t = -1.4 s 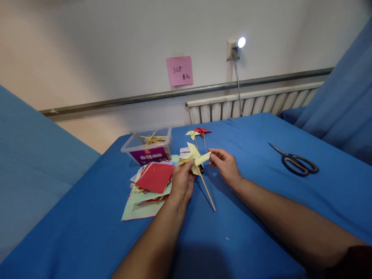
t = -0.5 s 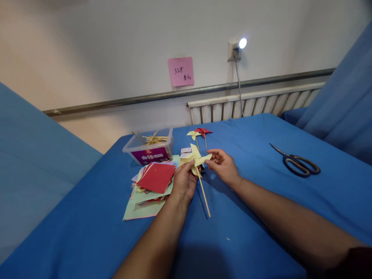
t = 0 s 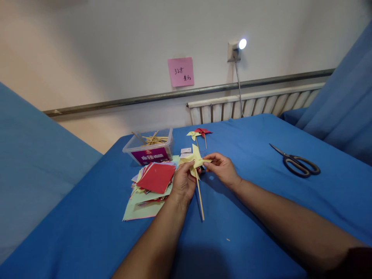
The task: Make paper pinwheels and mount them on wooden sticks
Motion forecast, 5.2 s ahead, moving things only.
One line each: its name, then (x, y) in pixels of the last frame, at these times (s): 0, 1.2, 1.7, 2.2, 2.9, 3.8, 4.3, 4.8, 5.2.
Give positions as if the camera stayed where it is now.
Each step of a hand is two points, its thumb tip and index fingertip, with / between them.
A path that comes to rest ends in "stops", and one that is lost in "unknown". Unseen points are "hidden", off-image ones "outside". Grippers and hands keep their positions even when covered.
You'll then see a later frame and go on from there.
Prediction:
yellow paper pinwheel on a wooden stick: (196, 161) (204, 164) (203, 163) (205, 161) (207, 158) (206, 163) (202, 164) (194, 161) (196, 160)
left hand: (196, 161)/(194, 160) (203, 165)/(201, 161) (203, 163)/(201, 162) (206, 164)/(203, 164) (207, 164)/(206, 165) (194, 158)/(201, 164) (206, 162)/(206, 161) (195, 158)/(195, 158) (197, 159)/(193, 161)
right hand: (203, 163)/(205, 160) (212, 152)/(205, 155) (216, 149)/(208, 156) (206, 160)/(207, 162) (210, 157)/(208, 156) (207, 161)/(206, 161) (205, 161)/(205, 164) (204, 166)/(200, 172) (196, 180)/(200, 183)

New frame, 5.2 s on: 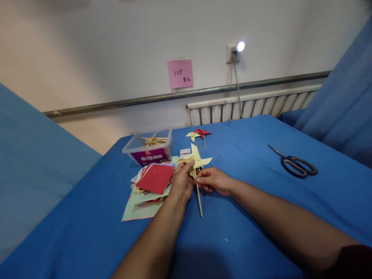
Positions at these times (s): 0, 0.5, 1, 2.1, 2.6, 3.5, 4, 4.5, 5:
yellow paper pinwheel on a wooden stick: (195, 161) (194, 162) (201, 161) (201, 161) (189, 159) (192, 151) (205, 140) (215, 130) (211, 131)
left hand: (196, 160)/(192, 162) (197, 162)/(194, 160) (202, 162)/(200, 162) (203, 162)/(200, 164) (191, 159)/(188, 161) (198, 163)/(197, 161) (200, 166)/(198, 164) (209, 172)/(207, 170) (210, 176)/(211, 172)
right hand: (194, 180)/(199, 184) (204, 161)/(203, 165) (202, 161)/(205, 163) (200, 162)/(205, 164) (192, 183)/(199, 183) (200, 183)/(201, 183) (210, 165)/(210, 168) (220, 145)/(218, 147) (216, 143)/(216, 144)

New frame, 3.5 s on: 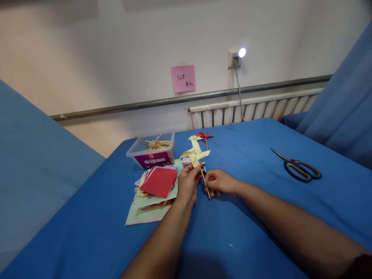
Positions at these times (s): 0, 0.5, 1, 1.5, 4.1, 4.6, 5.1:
yellow paper pinwheel on a wooden stick: (195, 154) (208, 143) (217, 133) (213, 134) stops
left hand: (202, 166)/(200, 164) (204, 169)/(201, 167) (212, 175)/(210, 173) (214, 179)/(214, 175) (217, 185)/(219, 180) stops
right hand: (203, 186)/(205, 186) (213, 168)/(214, 171) (222, 148)/(221, 150) (218, 146)/(218, 147) unknown

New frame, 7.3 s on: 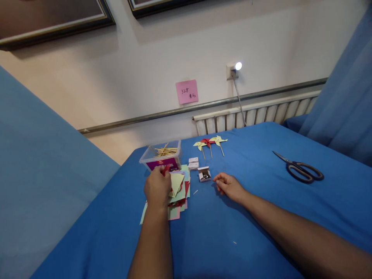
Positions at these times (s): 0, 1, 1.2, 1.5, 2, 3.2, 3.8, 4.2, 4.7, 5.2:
red paper square with diagonal cuts: (164, 168) (213, 174) (214, 172) (214, 172) (215, 173) (220, 175) (219, 175) (211, 171) (213, 170) (209, 171)
left hand: (167, 171)/(166, 173) (207, 169)/(207, 169) (204, 168)/(208, 169) (209, 171)/(207, 174) (209, 171)/(205, 177) (207, 178)/(218, 165) (211, 176)/(214, 171) (214, 172)/(212, 170) (210, 171)/(211, 170) (207, 170)/(207, 167)
right hand: (215, 182)/(214, 182) (217, 173)/(214, 173) (218, 172)/(216, 172) (218, 172)/(217, 171) (218, 172)/(218, 171) (224, 166)/(221, 170) (227, 165)/(223, 169) (222, 167)/(218, 171) (218, 172)/(220, 174) (221, 177)/(220, 163)

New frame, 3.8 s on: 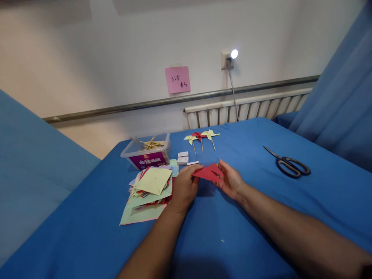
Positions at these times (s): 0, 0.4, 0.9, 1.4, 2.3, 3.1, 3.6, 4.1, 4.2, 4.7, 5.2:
red paper square with diagonal cuts: (209, 173) (200, 168) (203, 167) (198, 168) (198, 168) (201, 168) (201, 168) (202, 169) (204, 173) (206, 177) (208, 171)
left hand: (200, 173)/(204, 168) (203, 170)/(201, 167) (199, 168)/(201, 167) (196, 167)/(196, 163) (201, 169)/(200, 163) (205, 172)/(203, 167) (206, 173)/(203, 167) (204, 173)/(201, 166) (205, 176)/(202, 167) (205, 179)/(202, 169) (208, 174)/(208, 174)
right hand: (218, 161)/(213, 166) (212, 165)/(208, 168) (208, 169)/(209, 172) (211, 175)/(210, 160) (207, 174)/(208, 177) (207, 174)/(209, 180) (206, 175)/(209, 180) (209, 169)/(212, 167) (209, 169)/(209, 167) (204, 177)/(204, 173) (209, 169)/(207, 166)

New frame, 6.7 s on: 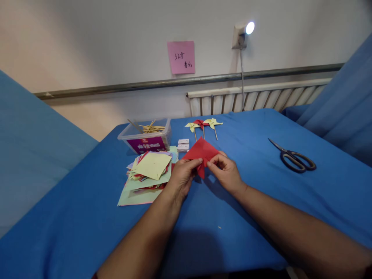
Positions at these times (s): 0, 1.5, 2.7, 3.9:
red paper square with diagonal cuts: (202, 156) (204, 158) (205, 168) (194, 153)
left hand: (204, 160)/(203, 161) (208, 161)/(204, 166) (206, 170)/(204, 170) (193, 155)/(191, 151)
right hand: (208, 163)/(210, 167) (209, 163)/(212, 168) (205, 167)/(200, 163) (208, 166)/(209, 147)

